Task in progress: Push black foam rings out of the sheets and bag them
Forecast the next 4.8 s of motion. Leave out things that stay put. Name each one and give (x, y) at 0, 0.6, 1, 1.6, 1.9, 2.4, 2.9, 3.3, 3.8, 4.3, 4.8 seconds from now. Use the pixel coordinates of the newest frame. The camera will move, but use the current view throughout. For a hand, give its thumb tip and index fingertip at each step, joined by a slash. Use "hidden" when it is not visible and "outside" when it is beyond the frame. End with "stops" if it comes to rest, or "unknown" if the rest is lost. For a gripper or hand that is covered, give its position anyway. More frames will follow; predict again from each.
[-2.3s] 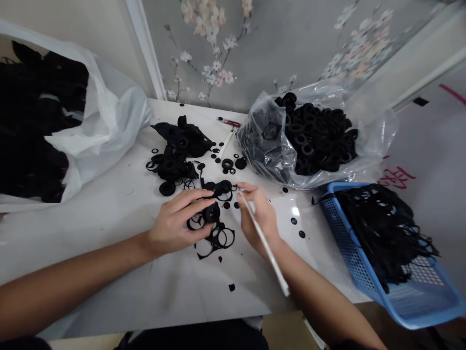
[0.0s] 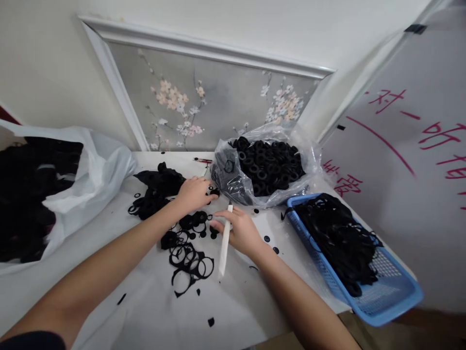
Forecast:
long white pointed tool: (225, 241) (243, 220) (233, 227) (226, 226) (229, 238) (234, 264) (242, 215) (258, 210) (225, 250) (240, 270) (222, 289)
black foam ring: (214, 193) (191, 239) (193, 238) (193, 241) (191, 242) (195, 241) (212, 230) (212, 230) (215, 229) (208, 246) (219, 229)
tall stack of black foam rings: hidden hidden hidden hidden hidden hidden hidden hidden hidden (192, 201) (204, 195)
left hand: (214, 196)/(211, 191) (192, 244)/(193, 229) (193, 244)/(194, 231) (194, 244)/(196, 233) (197, 243)/(195, 235) (195, 244)/(193, 235) (193, 249)/(192, 236) (205, 263)/(211, 249) (207, 221)/(204, 215) (192, 199)/(196, 197) (208, 201)/(211, 192)
right hand: (213, 222)/(213, 217) (214, 215)/(212, 225) (201, 235)/(204, 231) (198, 240)/(199, 236) (197, 244)/(192, 242) (205, 238)/(194, 239) (215, 218)/(213, 217) (228, 209)/(227, 208) (216, 234)/(217, 229) (211, 255)/(216, 250) (211, 260)/(208, 260)

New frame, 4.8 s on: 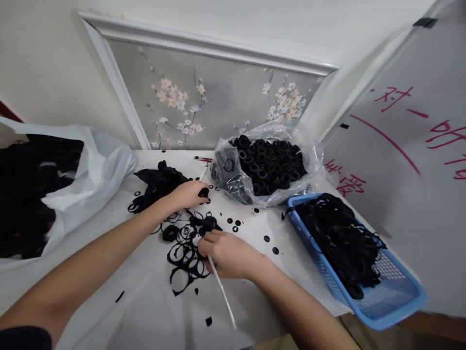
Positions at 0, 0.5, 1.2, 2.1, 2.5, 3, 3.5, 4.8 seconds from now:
long white pointed tool: (221, 289) (274, 223) (264, 257) (256, 233) (251, 224) (246, 224) (245, 224) (236, 237)
black foam ring: (218, 228) (231, 208) hidden hidden hidden hidden hidden hidden
tall stack of black foam rings: (204, 193) (193, 186) (219, 210) (219, 221) (213, 215) (198, 204) (189, 207) hidden
left hand: (208, 200)/(210, 191) (198, 196)/(193, 174) (213, 226)/(214, 202) (224, 230)/(228, 202) (222, 223)/(224, 198) (198, 203)/(209, 186) (178, 204)/(207, 188) (195, 159)/(210, 162)
right hand: (209, 259)/(207, 259) (239, 208)/(240, 214) (222, 223)/(231, 213) (223, 219)/(209, 220) (227, 205)/(204, 222) (223, 204)/(210, 221) (216, 210)/(212, 220) (205, 220)/(199, 234)

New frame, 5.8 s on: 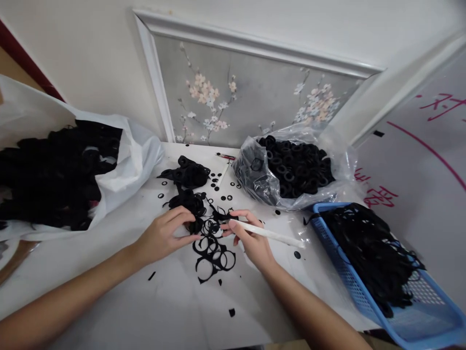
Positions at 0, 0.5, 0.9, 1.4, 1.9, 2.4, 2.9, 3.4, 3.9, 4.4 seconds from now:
long white pointed tool: (266, 233) (249, 235) (242, 239) (240, 249) (251, 253) (266, 233) (256, 240) (249, 248) (248, 247) (245, 278)
black foam ring: (195, 226) (206, 231) (203, 232) (202, 232) (203, 232) hidden hidden hidden hidden hidden
black foam ring: hidden hidden hidden hidden hidden (187, 216) (202, 226) (205, 233) (205, 234) (204, 236)
left hand: (201, 235)/(196, 224) (205, 240)/(213, 214) (207, 241)/(213, 213) (208, 240)/(213, 214) (207, 242)/(212, 215) (181, 220)/(193, 214) (199, 233)/(204, 216) (202, 243)/(206, 221) stops
right hand: (230, 221)/(229, 219) (217, 233)/(218, 234) (211, 238)/(210, 237) (211, 240)/(206, 239) (230, 221)/(226, 225) (236, 215)/(236, 216) (223, 232)/(222, 231) (214, 245)/(211, 240) (213, 245)/(210, 240) (212, 250)/(210, 250)

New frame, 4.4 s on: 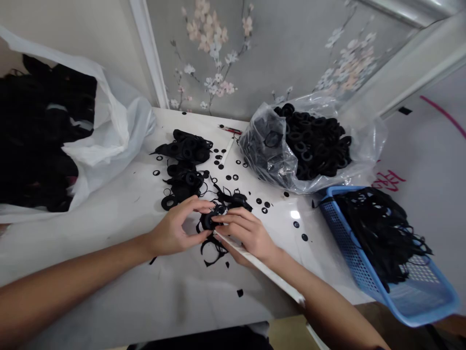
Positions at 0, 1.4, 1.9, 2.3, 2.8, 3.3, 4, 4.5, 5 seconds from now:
long white pointed tool: (258, 266) (280, 233) (258, 239) (261, 244) (274, 229) (268, 238) (273, 228) (263, 257) (257, 240)
black foam ring: (208, 221) (209, 216) (214, 219) (215, 216) (231, 207) (213, 215) (213, 218) (213, 218) (208, 221)
left hand: (207, 227)/(214, 207) (206, 227)/(213, 222) (208, 224)/(210, 226) (211, 219)/(208, 225) (189, 192)/(188, 198) (214, 220)/(212, 217) (214, 224)/(211, 219) (214, 223)/(210, 221) (203, 222)/(217, 210)
right hand: (219, 236)/(217, 236) (236, 212)/(225, 206) (217, 226)/(217, 228) (220, 223)/(220, 226) (235, 209)/(229, 214) (232, 212)/(220, 210) (231, 218)/(235, 225) (227, 222)/(221, 228) (234, 208)/(231, 213)

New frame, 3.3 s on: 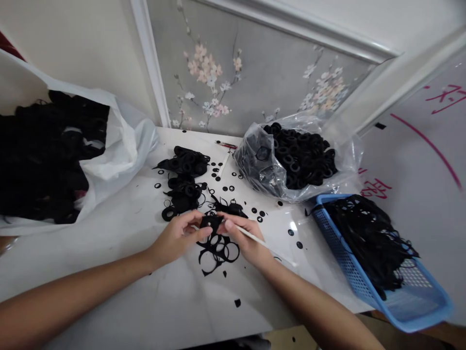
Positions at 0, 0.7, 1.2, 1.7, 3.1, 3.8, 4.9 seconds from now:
long white pointed tool: (262, 244) (266, 233) (258, 263) (253, 247) (282, 239) (247, 249) (251, 252)
black foam ring: (169, 214) (169, 214) (169, 214) (169, 214) hidden (211, 227) hidden
left hand: (212, 228)/(211, 226) (213, 232)/(210, 228) (212, 231)/(209, 230) (202, 230)/(215, 219) unknown
right hand: (228, 220)/(217, 219) (228, 226)/(232, 232) (224, 229)/(219, 235) (231, 217)/(228, 222) (255, 200)/(246, 205) (211, 237)/(206, 218) (218, 236)/(206, 229)

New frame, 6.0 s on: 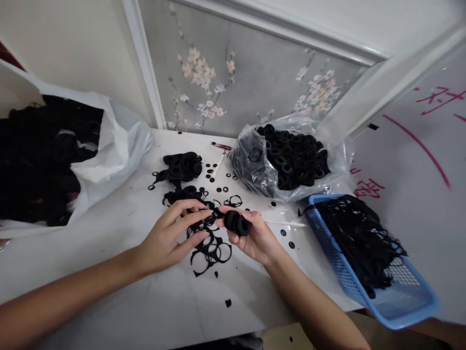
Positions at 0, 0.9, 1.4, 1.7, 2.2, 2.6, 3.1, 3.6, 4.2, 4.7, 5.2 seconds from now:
long white pointed tool: (277, 223) (367, 193) (301, 152) (302, 153) (311, 166) (317, 153) (310, 151) (313, 162) (308, 170) (318, 151) (334, 150)
short stack of black foam rings: (237, 223) (278, 146) (250, 134) (253, 133) (259, 135) (266, 127) (267, 131) (265, 131) (264, 131) (273, 130) (277, 125)
left hand: (203, 229)/(213, 215) (244, 134)/(255, 142) (227, 121)/(236, 109) (226, 123)/(243, 112) (231, 126)/(238, 136) unknown
right hand: (240, 212)/(220, 210) (307, 124)/(250, 116) (267, 113)/(227, 111) (271, 116)/(235, 111) (274, 128)/(255, 108) (282, 113)/(263, 98) (289, 114)/(262, 110) (284, 122)/(264, 110) (281, 121)/(261, 114) (296, 111)/(268, 96) (292, 153)/(269, 114)

